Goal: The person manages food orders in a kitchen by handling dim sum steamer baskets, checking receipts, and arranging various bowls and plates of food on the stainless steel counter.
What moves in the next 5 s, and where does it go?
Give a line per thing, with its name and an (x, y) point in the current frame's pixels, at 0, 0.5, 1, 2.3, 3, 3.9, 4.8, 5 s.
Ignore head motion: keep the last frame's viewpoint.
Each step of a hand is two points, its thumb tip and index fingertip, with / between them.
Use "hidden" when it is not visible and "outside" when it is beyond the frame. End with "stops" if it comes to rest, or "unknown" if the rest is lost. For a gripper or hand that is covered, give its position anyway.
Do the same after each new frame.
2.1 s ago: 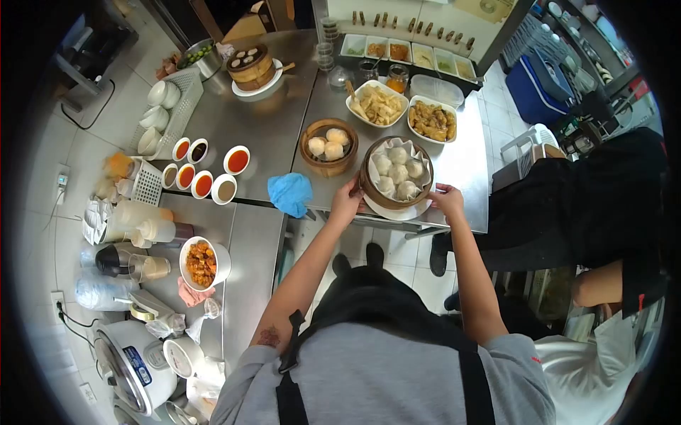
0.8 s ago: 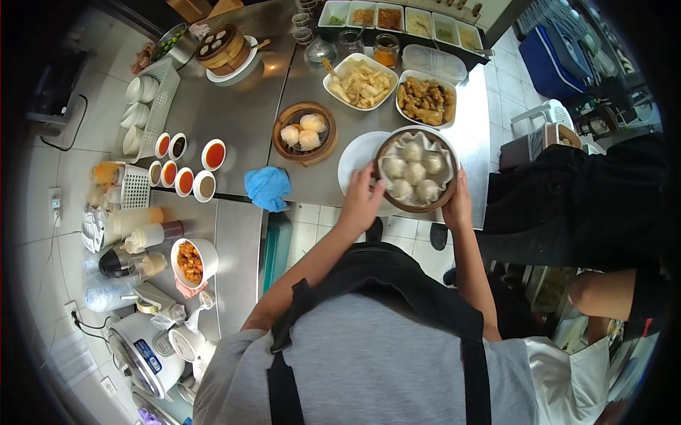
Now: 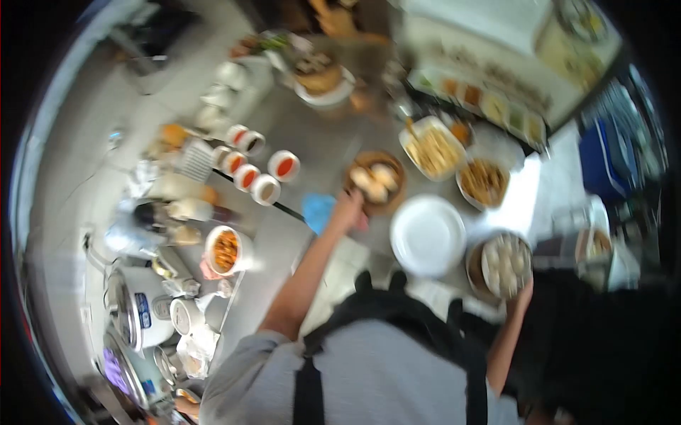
large bamboo steamer of white dumplings: (501, 266) (497, 257) (474, 251) (436, 221) stops
small bamboo steamer with three dumplings: (375, 181) (435, 234) (409, 208) (371, 179) (371, 179) (371, 179) (377, 174) (371, 168)
white round plate: hidden (484, 229) (461, 223) hidden hidden hidden (431, 261) (431, 261)
white round plate: (428, 235) (428, 235) (428, 235) (428, 235) (428, 235) (428, 235) (371, 198) (365, 195)
left hand: (359, 191)/(357, 201) (405, 231)/(391, 210) (387, 199)/(386, 178) (139, 9)/outside (128, 27)/(120, 22) (243, 66)/(244, 62) (355, 155)/(362, 155) (348, 148)/(358, 150)
right hand: (525, 272)/(522, 263) (520, 271)/(522, 267) (495, 266)/(497, 261) (490, 150)/(494, 143) (440, 108)/(443, 118) (435, 109)/(428, 117) (396, 343)/(391, 329) (396, 368)/(390, 354)

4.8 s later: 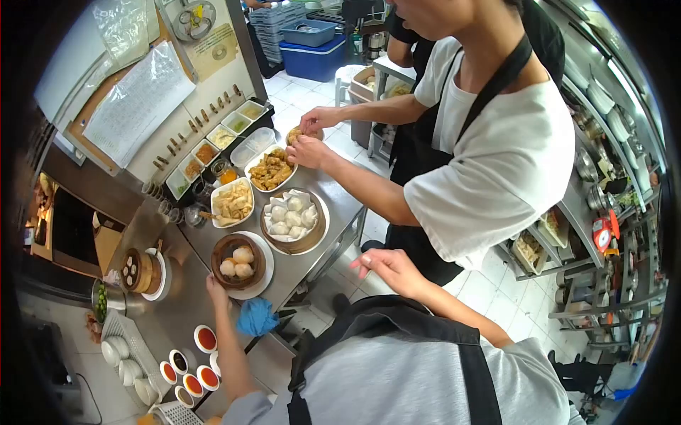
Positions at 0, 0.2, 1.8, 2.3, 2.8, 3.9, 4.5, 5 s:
small bamboo steamer with three dumplings: (237, 261) (230, 264) (575, 301) (606, 332) (619, 348) (626, 332) hidden hidden
white round plate: (248, 267) (238, 268) (527, 293) (574, 331) (597, 352) (612, 341) hidden hidden
left hand: (215, 273)/(218, 268) (207, 276)/(211, 269) (596, 216)/(592, 208) unknown
right hand: (366, 261)/(354, 266) (395, 264)/(383, 271) (586, 322)/(582, 314) unknown

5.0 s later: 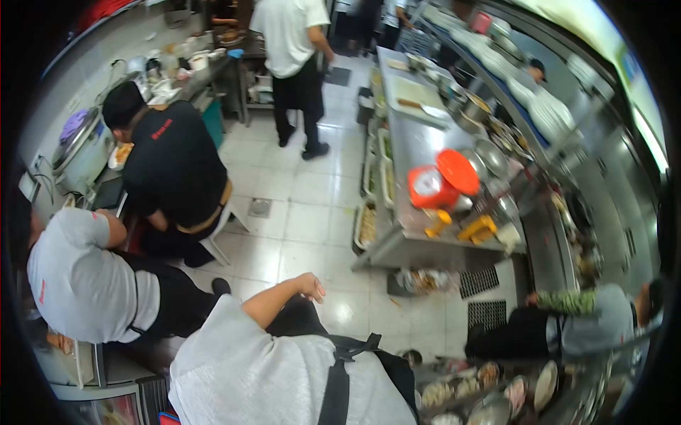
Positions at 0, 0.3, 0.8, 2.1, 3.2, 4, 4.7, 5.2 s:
large bamboo steamer of white dumplings: hidden hidden (266, 27) (258, 33) (247, 39) (247, 49) (249, 48) (242, 53)
white round plate: hidden hidden (266, 32) (259, 38) (250, 43) (251, 52) (251, 52) (243, 57)
small wooden tongs: hidden hidden hidden (261, 35) hidden (265, 46) (244, 38) (244, 38)
left hand: (320, 299)/(323, 291) (300, 201)/(303, 210) (266, 108)/(266, 108) (236, 45)/(237, 45) (236, 49)/(238, 48) (237, 49)/(237, 50) (226, 41)/(226, 43) (228, 40)/(230, 42)
right hand: (415, 335)/(419, 329) (351, 274)/(353, 277) (306, 125)/(307, 130) (273, 47)/(274, 49) (259, 33)/(259, 34) (270, 39)/(271, 41) (256, 52)/(257, 52) (253, 52)/(254, 52)

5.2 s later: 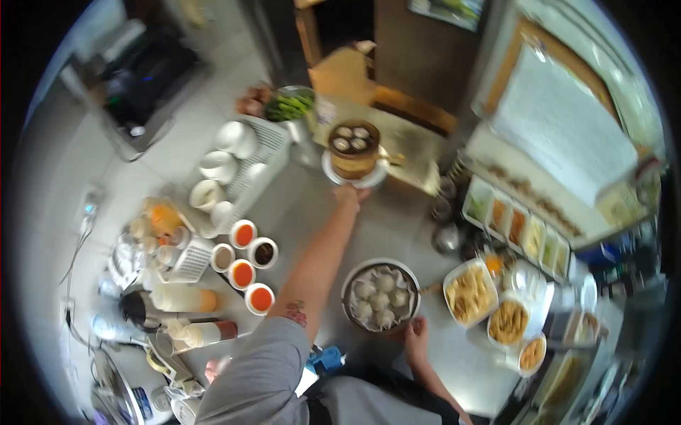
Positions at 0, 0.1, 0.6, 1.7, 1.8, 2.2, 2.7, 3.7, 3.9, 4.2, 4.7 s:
large bamboo steamer of white dumplings: (380, 296) (379, 281) (352, 218) stops
white round plate: (381, 291) (379, 279) (357, 234) stops
long printed order receipt: hidden hidden hidden hidden outside outside outside (408, 319) (406, 318) stops
left hand: (348, 178)/(353, 181) (344, 170)/(347, 174) (107, 82)/(92, 73) unknown
right hand: (409, 323)/(412, 318) (403, 306)/(408, 300) (378, 263)/(376, 261) (381, 305)/(381, 311) (381, 304)/(381, 310) (380, 303)/(380, 312) (384, 301)/(380, 312) (416, 335)/(418, 332) (411, 334)/(412, 332) (403, 333)/(406, 330) (403, 331)/(405, 328)

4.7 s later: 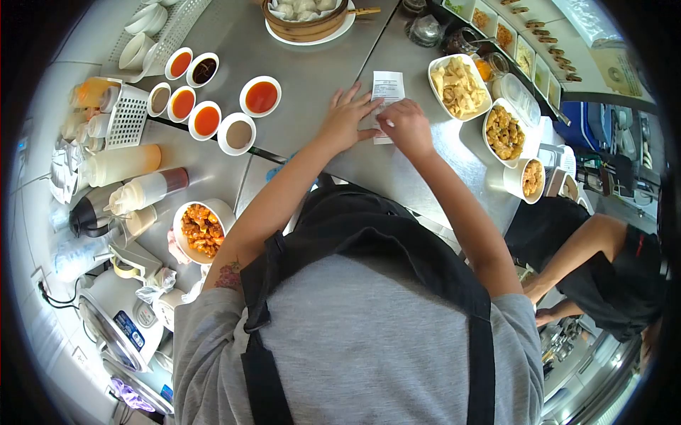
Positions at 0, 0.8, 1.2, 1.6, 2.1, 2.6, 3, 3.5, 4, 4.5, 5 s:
round paper bowl of fried food: (527, 180) (527, 180) (527, 180) (527, 180) (519, 179) (471, 180) (471, 180) hidden hidden hidden hidden
short printed order slip: hidden hidden hidden hidden hidden hidden hidden (114, 12) (84, 111) (82, 268) (216, 410)
short printed order slip: hidden hidden hidden hidden hidden hidden hidden (114, 12) (84, 111) (82, 268) (203, 422)
right hand: (386, 121)/(388, 117) (388, 135)/(395, 117) (389, 135)/(394, 117) (454, 147)/(447, 151) (529, 199)/(524, 194) (517, 218)/(518, 207) (513, 107)/(508, 86) unknown

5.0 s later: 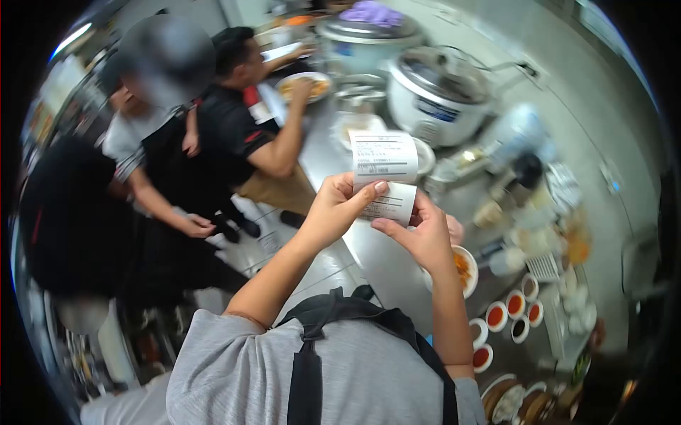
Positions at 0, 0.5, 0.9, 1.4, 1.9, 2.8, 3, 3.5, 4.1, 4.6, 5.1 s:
short printed order slip: (387, 202) (240, 236) (207, 224) (166, 205) (48, 194) hidden hidden hidden hidden hidden hidden
short printed order slip: (384, 157) (223, 137) (177, 144) (183, 152) (173, 161) (141, 105) (136, 108) (150, 102) (149, 97) (149, 95) (117, 84)
left hand: (382, 189)/(389, 185) (232, 227)/(225, 209) (207, 226)/(207, 210) (167, 209)/(165, 210) (46, 199)/(44, 198) (50, 173)/(47, 173) (103, 145)/(102, 139) (136, 118)/(135, 114) (145, 116)/(147, 109) (145, 96)/(143, 96) (122, 90)/(121, 88)
right hand: (379, 218)/(388, 195) (217, 152)/(217, 147) (176, 153)/(176, 150) (184, 158)/(184, 158) (173, 165)/(174, 167) (140, 107)/(144, 106) (137, 110)/(136, 113) (153, 104)/(150, 105) (215, 102)/(214, 102) (154, 92)/(152, 96) (121, 82)/(119, 83)

